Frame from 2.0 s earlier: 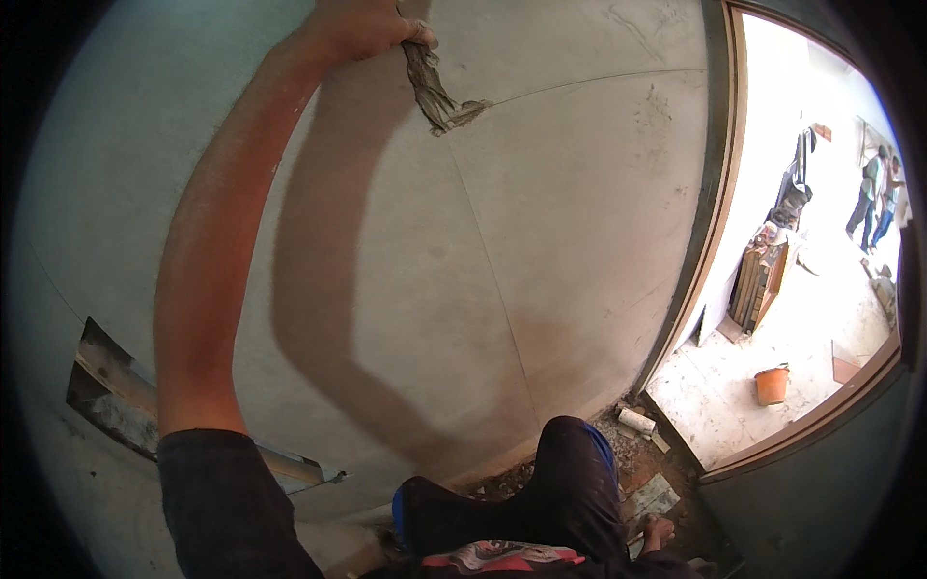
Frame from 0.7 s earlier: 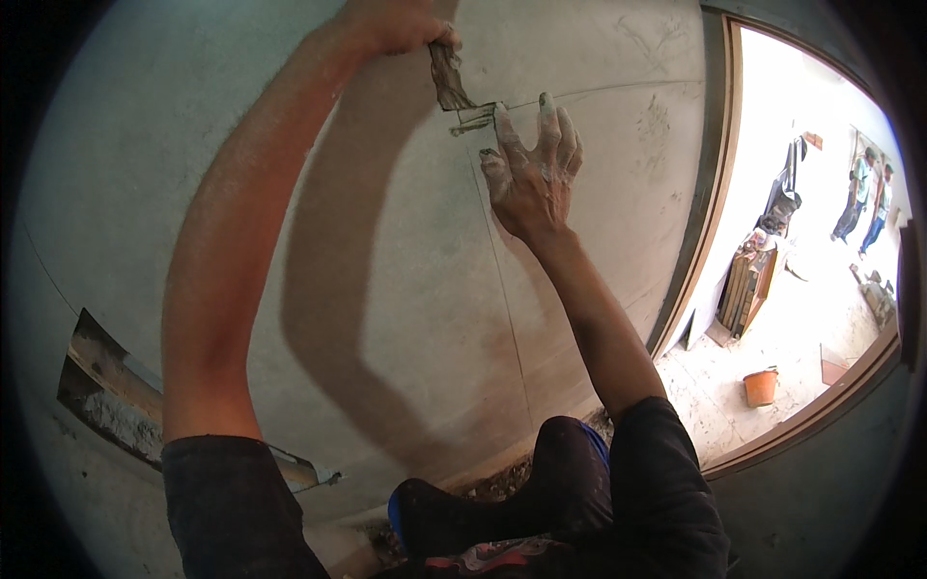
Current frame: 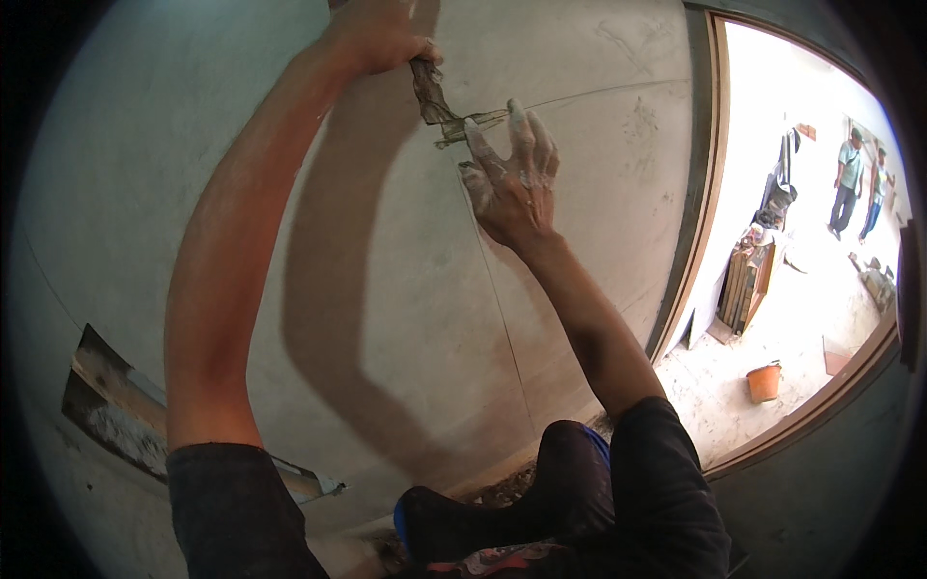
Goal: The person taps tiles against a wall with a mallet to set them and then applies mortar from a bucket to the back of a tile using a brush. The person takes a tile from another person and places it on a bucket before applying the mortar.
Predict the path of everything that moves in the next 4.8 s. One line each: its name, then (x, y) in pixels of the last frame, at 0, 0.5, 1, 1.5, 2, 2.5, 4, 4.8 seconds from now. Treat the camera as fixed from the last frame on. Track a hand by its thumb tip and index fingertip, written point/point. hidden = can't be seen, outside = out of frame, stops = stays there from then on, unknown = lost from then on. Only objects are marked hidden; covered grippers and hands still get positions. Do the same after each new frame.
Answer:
right hand: (471, 170)/(468, 127) (486, 161)/(488, 120) (506, 147)/(524, 108) (444, 137)/(439, 94) (458, 176)/(453, 143) (454, 172)/(451, 134) (495, 165)/(475, 122) (491, 169)/(478, 125)

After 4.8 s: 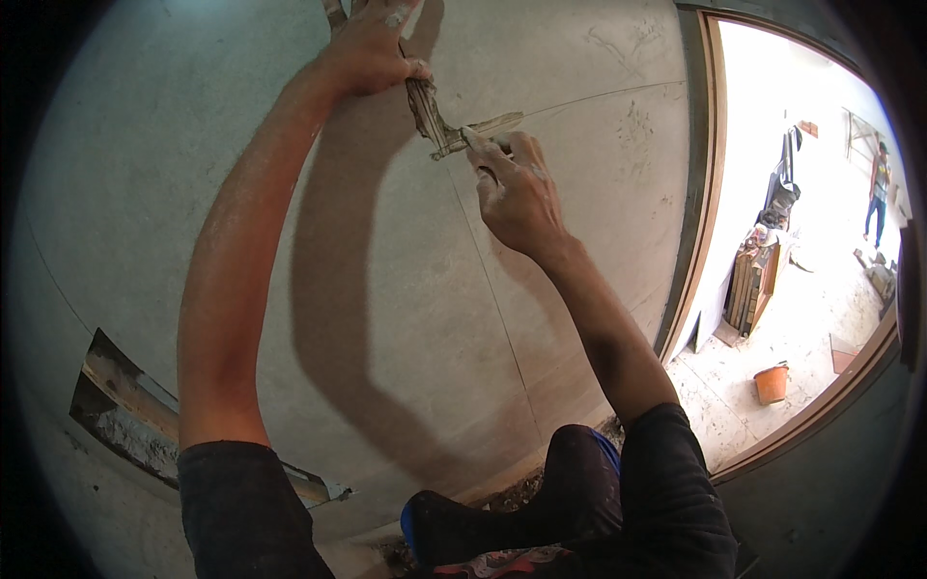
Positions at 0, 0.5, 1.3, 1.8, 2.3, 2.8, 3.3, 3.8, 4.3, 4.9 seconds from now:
right hand: (486, 178)/(472, 137) (503, 89)/(518, 47) (472, 25)/(493, 4) (484, 33)/(505, 5) (469, 144)/(469, 101) (462, 194)/(445, 158) (460, 172)/(435, 143) (456, 143)/(427, 113) (475, 182)/(468, 161) (590, 347)/(593, 332)

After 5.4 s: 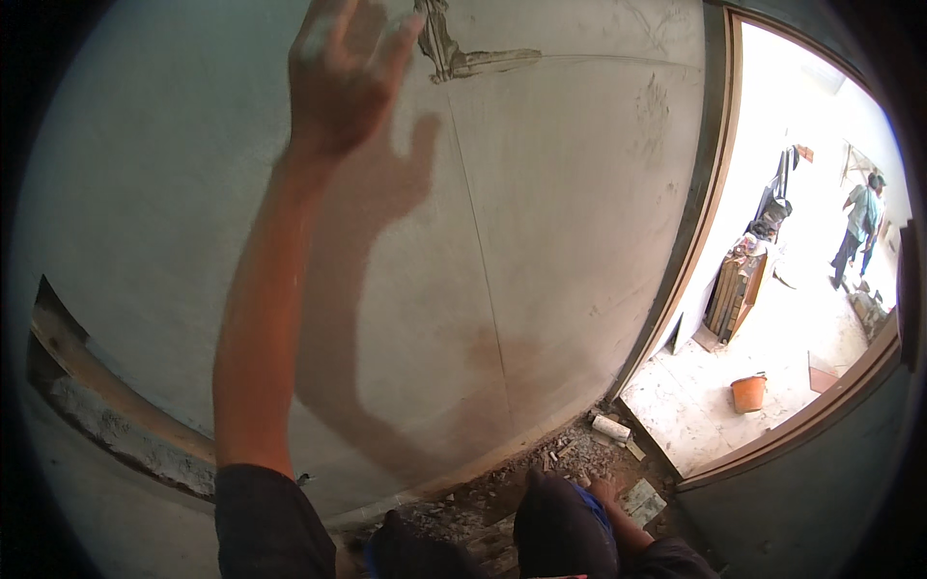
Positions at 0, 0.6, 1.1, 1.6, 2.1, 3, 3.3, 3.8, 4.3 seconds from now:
gray rubber mallet with wooden handle: hidden hidden hidden hidden hidden hidden hidden (429, 509) (461, 404)
left hand: (416, 26)/outside (470, 443)/(462, 420) (486, 475)/(485, 452) (448, 457)/(439, 432) (404, 567)/(397, 560) outside outside/(404, 574) (426, 519)/(412, 487) (438, 409)/(431, 366)
right hand: (579, 482)/(589, 475) (584, 506)/(591, 496) (583, 511)/(589, 497) (595, 509)/(602, 493) (623, 515)/(628, 499) (573, 498)/(570, 488) (547, 494)/(543, 486) (481, 491)/(470, 472) (500, 442)/(504, 413)

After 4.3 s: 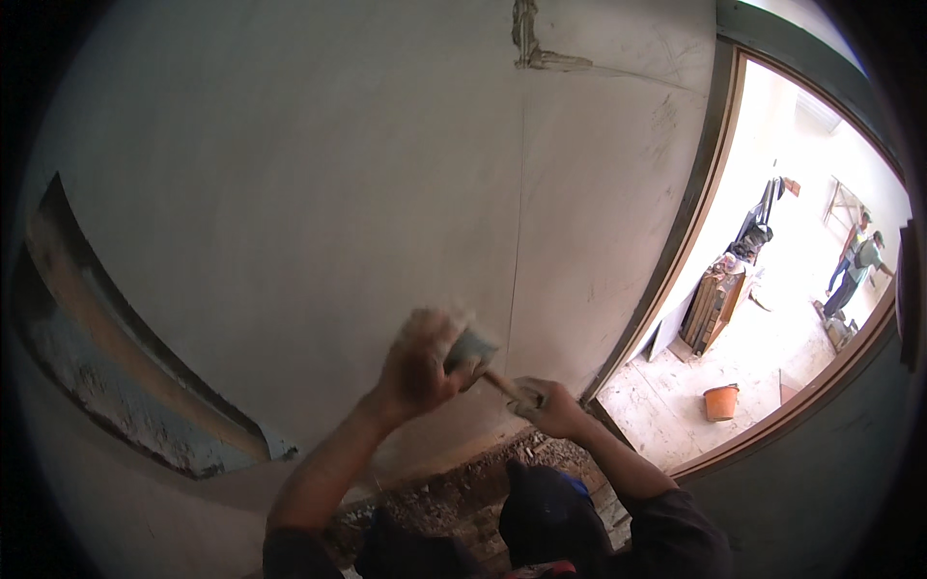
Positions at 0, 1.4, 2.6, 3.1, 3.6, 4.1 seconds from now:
gray rubber mallet with wooden handle: (481, 365) (581, 57) (579, 56) stops
right hand: (513, 406)/(514, 380) (580, 102)/(597, 77) (574, 103)/(589, 98) stops

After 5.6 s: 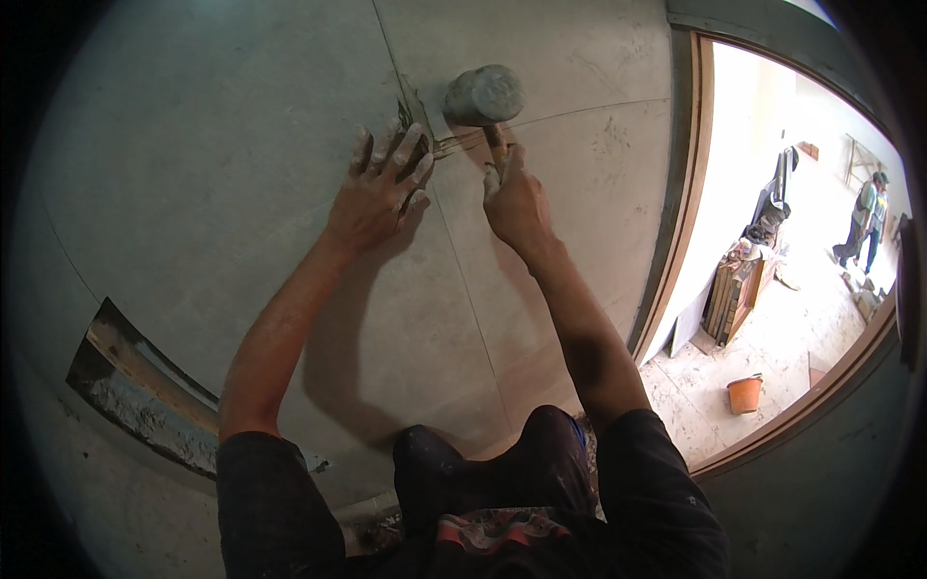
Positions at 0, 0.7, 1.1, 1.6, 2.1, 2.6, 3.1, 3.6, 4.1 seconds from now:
gray rubber mallet with wooden handle: (490, 116) (489, 113) (516, 133) (488, 129) (492, 130) (490, 129) (495, 122) (497, 125) (493, 119)
left hand: (424, 194)/(434, 158) (433, 193)/(444, 153) (431, 188)/(439, 150) (438, 185)/(439, 148) (426, 116)/(404, 50) stops
right hand: (491, 174)/(513, 153) (490, 173)/(510, 153) (504, 188)/(523, 173) (488, 188)/(508, 169) (492, 185)/(509, 171) (485, 184)/(504, 169) (490, 179)/(510, 164) stops

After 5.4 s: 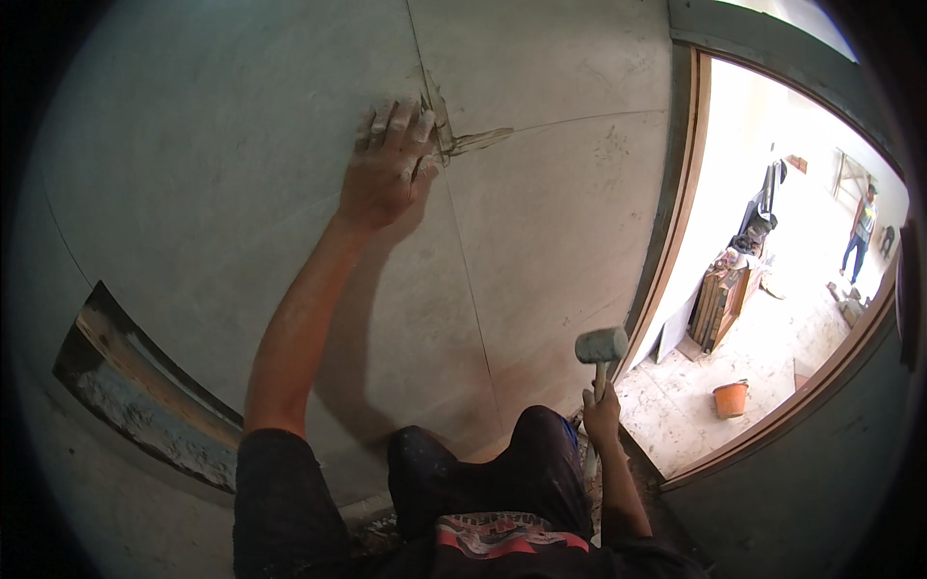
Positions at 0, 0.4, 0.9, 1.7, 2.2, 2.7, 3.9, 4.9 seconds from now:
gray rubber mallet with wooden handle: (601, 360) (603, 389) (603, 393) (610, 423) (609, 424) (597, 404) hidden (600, 351)
left hand: (434, 162)/(432, 116) (442, 177)/(443, 134) (443, 191)/(444, 153) (426, 208)/(420, 168) (391, 301)/(375, 272) (391, 304)/(369, 277) (447, 373)/(439, 342) (490, 211)/(487, 156)
right hand: (586, 392)/(597, 383) (590, 419)/(599, 413) (590, 422)/(600, 413) (597, 449)/(608, 441) (598, 450)/(607, 445) (588, 436)/(596, 427) (581, 503)/(587, 504) (595, 377)/(602, 374)

